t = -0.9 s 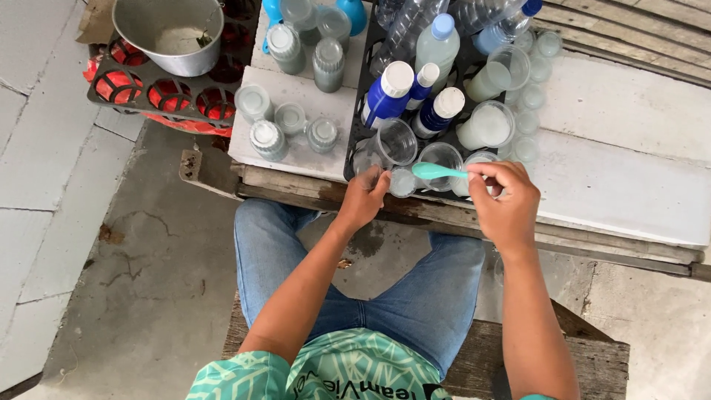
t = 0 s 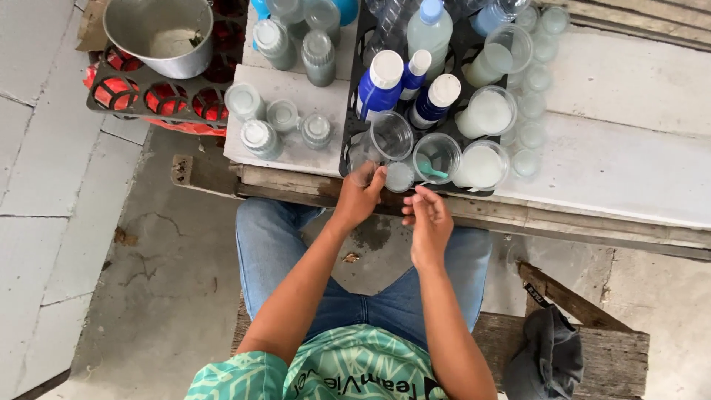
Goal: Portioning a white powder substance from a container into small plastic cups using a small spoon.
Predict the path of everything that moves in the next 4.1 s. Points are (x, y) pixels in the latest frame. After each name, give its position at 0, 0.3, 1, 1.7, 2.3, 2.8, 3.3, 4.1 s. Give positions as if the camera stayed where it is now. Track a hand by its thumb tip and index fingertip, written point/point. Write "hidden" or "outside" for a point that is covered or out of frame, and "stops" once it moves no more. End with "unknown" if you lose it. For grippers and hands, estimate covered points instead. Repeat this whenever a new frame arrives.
small clear plastic lid: (363, 167) (363, 170) (364, 188) (395, 185) stops
left hand: (383, 167)/(383, 186) (383, 169)/(384, 188) (382, 191)/(369, 182) (385, 187)/(379, 181) (384, 184)/(378, 172) stops
right hand: (417, 196)/(416, 190) (411, 186)/(415, 179) (410, 191)/(413, 183) (410, 195)/(411, 186) (404, 201)/(413, 183) (399, 199)/(411, 183) (406, 193)/(409, 183) (407, 180)/(404, 183)

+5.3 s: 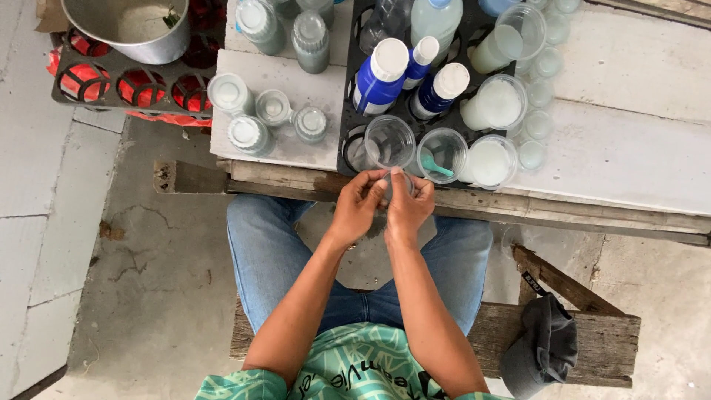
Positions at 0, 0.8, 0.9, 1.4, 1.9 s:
small translucent portion cup: (397, 187) (397, 190) (397, 191) (402, 206) (442, 236)
small clear plastic lid: (397, 184) (397, 188) (397, 188) (402, 204) (443, 234)
left hand: (382, 181)/(387, 172) (377, 178)/(388, 176) (379, 179)/(387, 176) (393, 194)/(396, 187) (439, 219)/(445, 213)
right hand: (392, 169)/(402, 181) (384, 184)/(403, 183) (383, 188)/(402, 186) (414, 207)/(415, 196) (454, 236)/(455, 227)

